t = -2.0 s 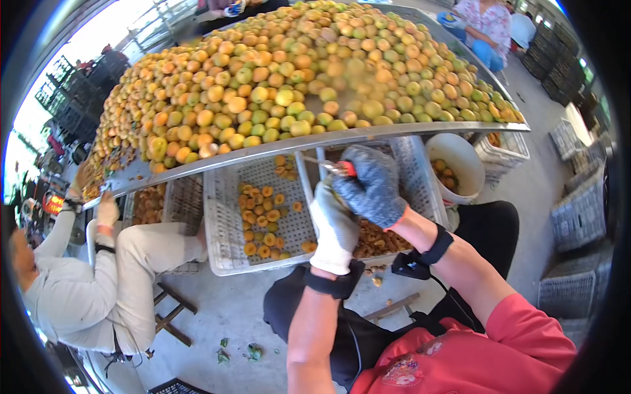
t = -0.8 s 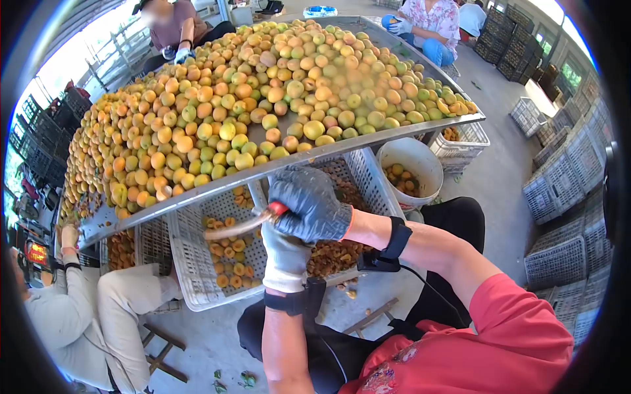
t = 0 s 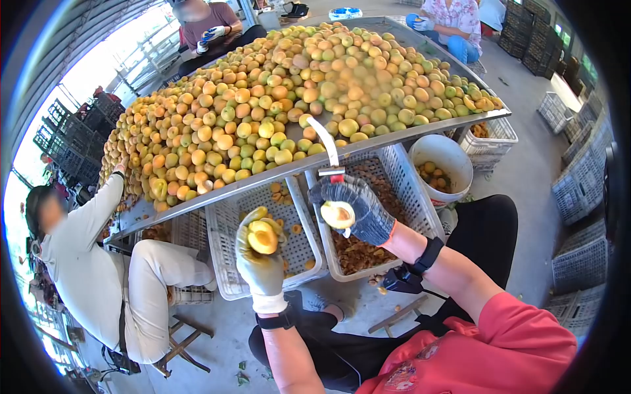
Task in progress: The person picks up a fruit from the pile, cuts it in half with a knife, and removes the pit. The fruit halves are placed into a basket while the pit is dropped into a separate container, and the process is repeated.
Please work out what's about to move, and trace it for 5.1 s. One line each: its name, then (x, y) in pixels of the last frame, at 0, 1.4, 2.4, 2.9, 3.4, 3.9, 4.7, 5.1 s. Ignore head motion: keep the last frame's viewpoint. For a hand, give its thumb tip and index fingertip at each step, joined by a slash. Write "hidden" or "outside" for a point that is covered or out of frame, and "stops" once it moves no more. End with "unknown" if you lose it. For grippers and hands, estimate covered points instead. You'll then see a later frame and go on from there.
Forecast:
red-handled curved knife: (335, 167) (322, 186) (400, 141) (393, 149) (399, 147) (339, 208) (400, 196) (398, 176)
yellow-green apricot: (262, 237) (333, 224) (348, 220) (344, 222) (357, 216) (345, 215) hidden hidden
yellow-orange apricot: hidden (317, 132) (317, 132) (317, 132) (317, 132) (317, 132) (316, 128) (345, 116)
left hand: (252, 229)/(262, 212) (305, 217)/(287, 202) (320, 198)/(348, 202) (323, 202)/(342, 209) (341, 196)/(352, 207) (318, 195)/(347, 196) (313, 127)/(304, 128) (344, 130)/(331, 111)
right hand: (324, 198)/(315, 189) (320, 203)/(314, 211) (378, 144)/(371, 156) (372, 149)/(373, 169) (376, 150)/(379, 163) (354, 210)/(347, 197) (407, 203)/(401, 206) (411, 186)/(400, 182)

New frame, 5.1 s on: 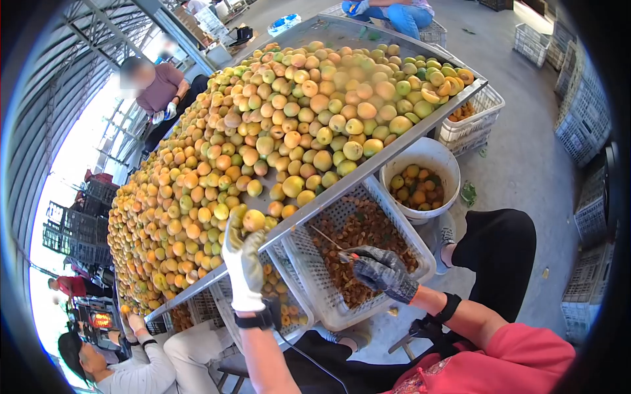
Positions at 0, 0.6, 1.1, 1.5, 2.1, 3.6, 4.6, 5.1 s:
red-handled curved knife: (341, 251) (299, 312) (288, 319) (290, 315) (301, 308) (306, 282) (327, 251) (322, 245)
yellow-orange apricot: (253, 221) (257, 309) (258, 315) (263, 314) (274, 305) (279, 320) (317, 314) (323, 305)
left hand: (260, 232)/(245, 209) (256, 314)/(250, 294) (256, 318)/(257, 301) (256, 315)/(259, 296) (270, 308)/(280, 294) (267, 312)/(286, 309) (299, 303)/(318, 299) (320, 297)/(318, 283)
right hand: (356, 262)/(347, 255) (307, 321)/(301, 313) (295, 326)/(292, 325) (293, 320)/(296, 321) (302, 316)/(303, 315) (308, 303)/(303, 296) (305, 266)/(303, 263) (303, 260)/(303, 261)

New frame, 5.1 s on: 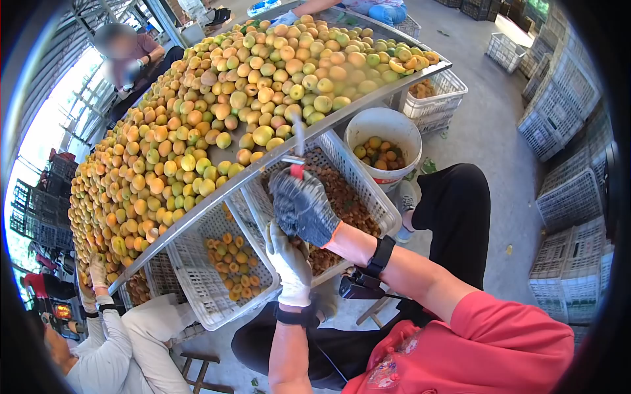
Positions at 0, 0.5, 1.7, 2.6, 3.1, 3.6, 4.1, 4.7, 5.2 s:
red-handled curved knife: (298, 161) (288, 231) (295, 207) (273, 234) (271, 235) (278, 231) (284, 225) (307, 248) (264, 216)
yellow-orange apricot: (294, 241) (280, 215) hidden hidden hidden hidden hidden hidden hidden
yellow-orange apricot: (244, 156) (244, 156) (243, 187) (244, 218) (250, 221) (255, 218) (260, 214) (244, 222) (252, 239)
left hand: (291, 234)/(288, 219) (289, 225)/(280, 207) (231, 195)/(241, 176) (236, 227)/(245, 210) (234, 222)/(253, 225) (236, 220)/(251, 208) (243, 220)/(257, 207) (228, 224)/(253, 215) (250, 234)/(261, 226)
right hand: (278, 176)/(278, 178) (298, 229)/(291, 212) (305, 207)/(298, 215) (277, 239)/(275, 245) (274, 239)/(273, 244) (282, 236)/(283, 242) (286, 232)/(289, 234) (313, 258)/(313, 250) (257, 235)/(275, 228)

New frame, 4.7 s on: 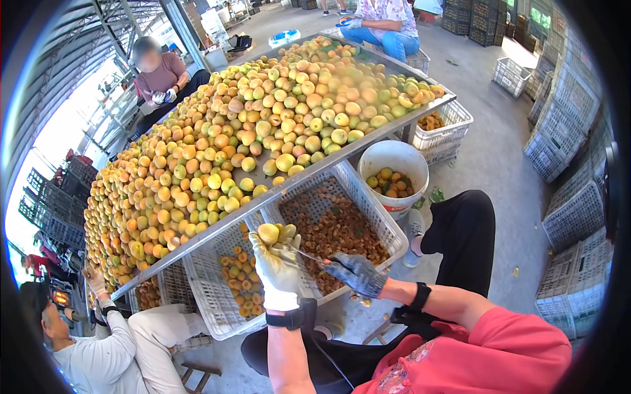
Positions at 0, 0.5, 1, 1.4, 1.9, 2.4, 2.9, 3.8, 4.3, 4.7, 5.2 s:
red-handled curved knife: (321, 261) (287, 228) (297, 182) (287, 203) (300, 194) (306, 198) (303, 204) (280, 234) (264, 231) (283, 206) (362, 203)
yellow-orange apricot: (268, 233) (275, 247) (282, 262) (287, 265) (285, 265) (276, 241) (283, 233) (278, 258) (294, 280) (305, 260) (231, 267)
left hand: (253, 234)/(276, 228) (272, 244)/(282, 238) (259, 255)/(284, 255) (271, 256)/(289, 249) (266, 257)/(282, 261) (260, 238)/(271, 232) (307, 241)/(300, 233) (280, 270)/(276, 263) (289, 270)/(294, 269) (295, 252)/(301, 246) (223, 261)/(227, 261)
right hand: (326, 269)/(327, 263) (280, 243)/(295, 239) (286, 224)/(284, 206) (272, 243)/(272, 220) (299, 198)/(293, 222) (301, 214)/(299, 220) (304, 207)/(305, 225) (281, 233)/(282, 251) (259, 238)/(255, 238) (278, 215)/(274, 210) (360, 211)/(356, 220)

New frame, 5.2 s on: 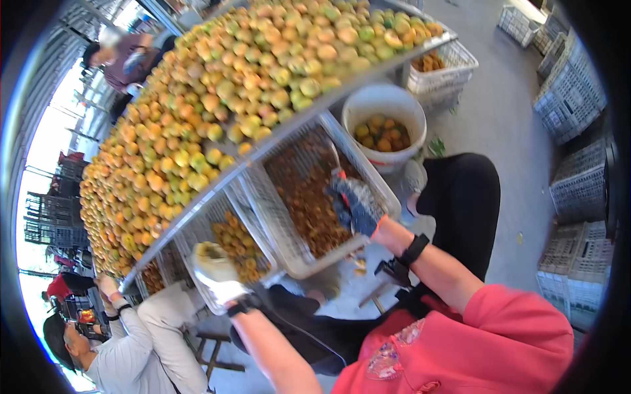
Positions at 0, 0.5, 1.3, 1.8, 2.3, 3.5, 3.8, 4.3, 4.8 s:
red-handled curved knife: (339, 171) (400, 149) (363, 161) (374, 166) (375, 163) (258, 238) (258, 238) (245, 237) (258, 233)
blushed orange apricot: hidden hidden hidden hidden (251, 94) (227, 225) (227, 226) (220, 223) (239, 225)
left hand: (199, 247)/(203, 246) (347, 284)/(345, 292) (343, 286)/(338, 288) (251, 115)/(244, 109) (258, 95)/(253, 96) (224, 235)/(224, 212) (218, 231)/(230, 220) (221, 229)/(226, 219) (226, 227)/(243, 220)
right hand: (337, 182)/(334, 192) (392, 159)/(386, 168) (355, 175)/(354, 177) (378, 177)/(373, 175) (380, 173)/(372, 171) (267, 242)/(264, 245) (262, 244)/(266, 243) (250, 238)/(251, 246) (259, 238)/(263, 245)

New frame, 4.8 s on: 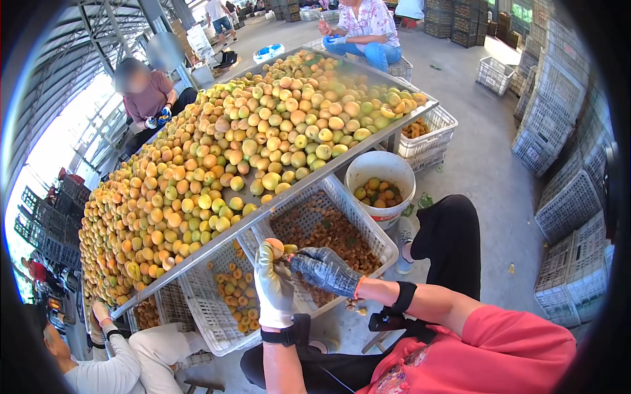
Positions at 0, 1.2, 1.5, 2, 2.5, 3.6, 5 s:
red-handled curved knife: (289, 256) (301, 239) (276, 235) (268, 231) (257, 233) (283, 203) (276, 224)
blushed orange apricot: (273, 248) (267, 251) (265, 258) (261, 271) (269, 260) (252, 279) (266, 265)
left hand: (262, 249)/(276, 245) (257, 252)/(265, 243) (266, 261)/(261, 250) (247, 263)/(264, 255) (211, 299)/(224, 289) (234, 270)/(252, 269) (241, 260)/(265, 259)
right hand: (291, 259)/(292, 267) (304, 252)/(303, 254) (277, 248)/(271, 244) (261, 253)/(266, 250) (260, 251)/(257, 253) (272, 217)/(270, 228) (261, 243)/(259, 237)

